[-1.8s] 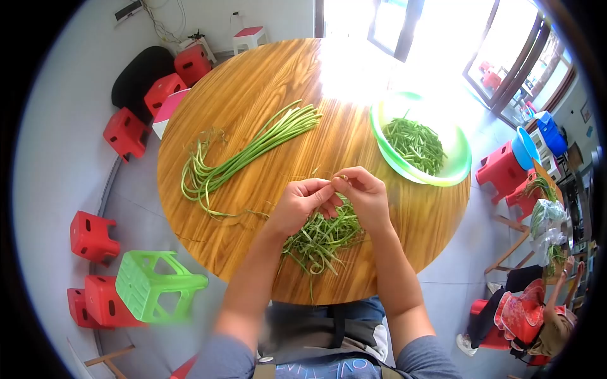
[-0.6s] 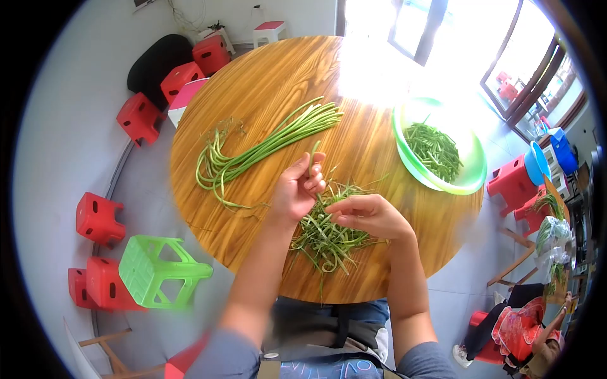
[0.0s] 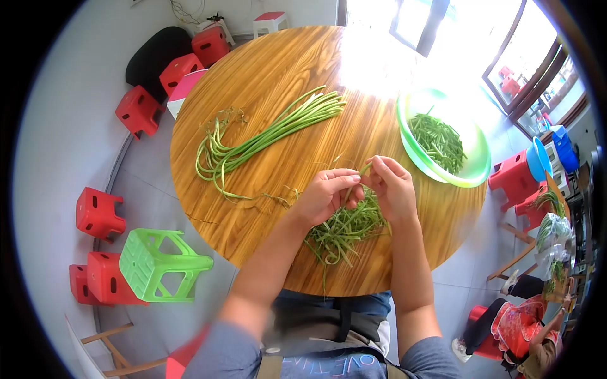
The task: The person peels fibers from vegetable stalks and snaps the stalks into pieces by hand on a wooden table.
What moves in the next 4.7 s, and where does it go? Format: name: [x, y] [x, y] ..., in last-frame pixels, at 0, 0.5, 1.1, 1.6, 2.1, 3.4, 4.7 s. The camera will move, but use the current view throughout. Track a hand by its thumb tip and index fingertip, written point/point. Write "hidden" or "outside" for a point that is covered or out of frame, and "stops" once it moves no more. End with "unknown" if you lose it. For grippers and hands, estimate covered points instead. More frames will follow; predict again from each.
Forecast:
short green vegetable stalk: [353, 186] [339, 190] [343, 162] [361, 178] [324, 159] [341, 179] [345, 169]
left hand: [355, 175]/[365, 182] [345, 174]/[353, 183] [339, 163]/[353, 163] [355, 176]/[364, 186] [320, 150]/[334, 153] [342, 178]/[347, 185] [337, 169]/[345, 175]
right hand: [378, 159]/[370, 160] [353, 176]/[353, 170] [393, 156]/[390, 150] [371, 165]/[369, 162] [342, 211]/[339, 206] [350, 180]/[348, 173] [359, 169]/[352, 169]

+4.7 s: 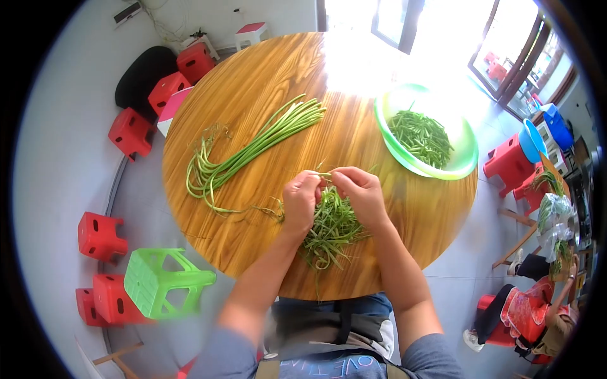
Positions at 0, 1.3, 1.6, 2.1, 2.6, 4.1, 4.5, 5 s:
short green vegetable stalk: [323, 175] [369, 150] hidden hidden hidden hidden hidden hidden
long green vegetable stalk: hidden hidden hidden hidden hidden [294, 153] [297, 203] [290, 209]
left hand: [316, 176]/[324, 181] [352, 217]/[353, 216] [342, 187]/[337, 179] [343, 190]/[331, 177] [303, 158]/[303, 157] [341, 142]/[332, 135] [356, 176]/[356, 177] [342, 174]/[348, 184]
right hand: [337, 175]/[331, 175] [375, 153]/[365, 157] [412, 147]/[397, 138] [353, 168]/[357, 162] [355, 165]/[356, 162] [382, 148]/[370, 143] [375, 153]/[368, 149] [366, 155]/[353, 155]

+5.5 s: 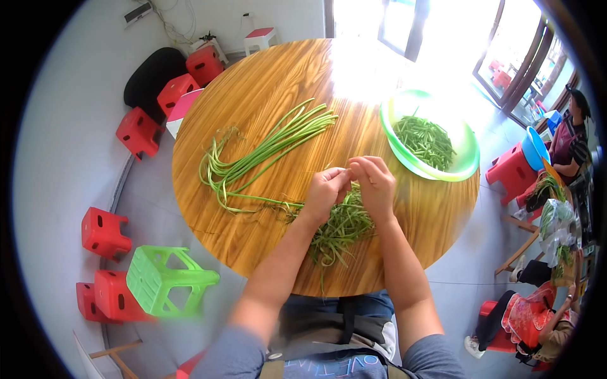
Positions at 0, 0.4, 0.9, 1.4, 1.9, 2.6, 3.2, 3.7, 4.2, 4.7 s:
long green vegetable stalk: [296, 205] [281, 201] [289, 201] [286, 204] [281, 210] [278, 201] [290, 197] [287, 200] [285, 200] [289, 209]
left hand: [348, 171]/[354, 178] [327, 157]/[339, 156] [350, 173]/[355, 175] [345, 174]/[353, 176] [329, 163]/[339, 163] [332, 159]/[339, 163] [346, 176]/[347, 179] [340, 169]/[347, 175] [346, 171]/[351, 171] [346, 175]/[353, 173]
right hand: [354, 166]/[354, 161] [362, 167]/[363, 166] [366, 159]/[361, 158] [358, 162]/[356, 160] [342, 179]/[343, 174] [347, 185]/[344, 179] [363, 161]/[362, 157] [350, 170]/[353, 163] [385, 153]/[376, 152] [352, 172]/[356, 169]

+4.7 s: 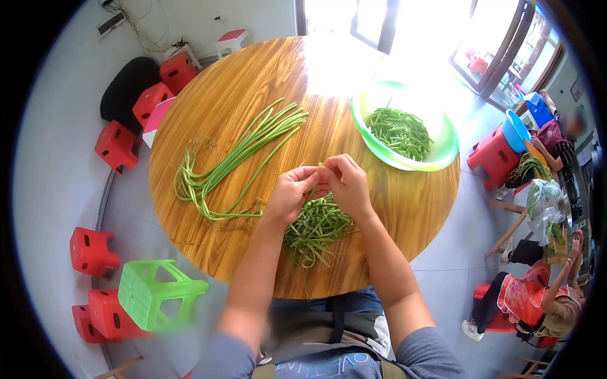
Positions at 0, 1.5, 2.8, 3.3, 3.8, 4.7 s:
long green vegetable stalk: [263, 214] [327, 159] [460, 313] [411, 277] [414, 274] [413, 287]
left hand: [318, 174]/[325, 171] [267, 160]/[264, 167] [230, 189]/[225, 186] [215, 231]/[209, 224] [216, 232]/[205, 225] [224, 233]/[214, 224]
right hand: [324, 170]/[327, 167] [420, 146]/[410, 149] [515, 236]/[502, 248] [435, 220]/[438, 222] stops

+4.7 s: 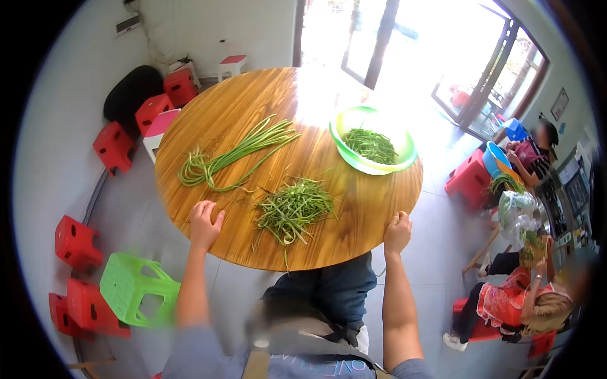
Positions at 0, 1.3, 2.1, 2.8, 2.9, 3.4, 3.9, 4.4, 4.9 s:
long green vegetable stalk: [382, 272] hidden [378, 254] [378, 259] [378, 261] [387, 269] [395, 267] [388, 270] [312, 278]
left hand: [221, 212]/[214, 204] [228, 217]/[222, 201] [234, 210]/[227, 196] [230, 153]/[228, 151] [241, 156]/[240, 155] [303, 187]/[302, 182] [276, 176]/[278, 175] [227, 205]/[222, 197] [278, 181]/[296, 194]
right hand: [397, 214]/[401, 213] [400, 215]/[404, 213] [399, 217]/[402, 215] [400, 217]/[403, 213] [399, 215]/[402, 213] [407, 221]/[409, 220] [415, 222]/[413, 223] [409, 229]/[405, 227] [398, 161]/[386, 172]

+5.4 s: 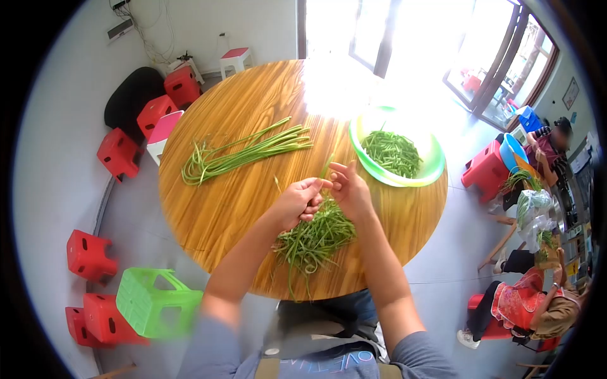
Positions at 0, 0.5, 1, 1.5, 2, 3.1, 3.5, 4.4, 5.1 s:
long green vegetable stalk: [314, 201] [318, 192] [317, 195] [308, 194] [304, 201] [283, 211] [305, 202] [291, 246] [290, 246]
left hand: [322, 182]/[328, 188] [319, 182]/[322, 188] [318, 185]/[322, 193] [308, 182]/[312, 190] [314, 181]/[323, 184] [271, 161]/[282, 163] [310, 179]/[321, 190] [313, 182]/[322, 188] [316, 185]/[324, 193]
right hand: [354, 162]/[331, 165] [331, 164]/[324, 165] [324, 178]/[324, 176] [320, 183]/[321, 177] [338, 166]/[330, 166] [313, 205]/[314, 204] [328, 173]/[319, 176] [334, 171]/[332, 171] [338, 168]/[333, 173]

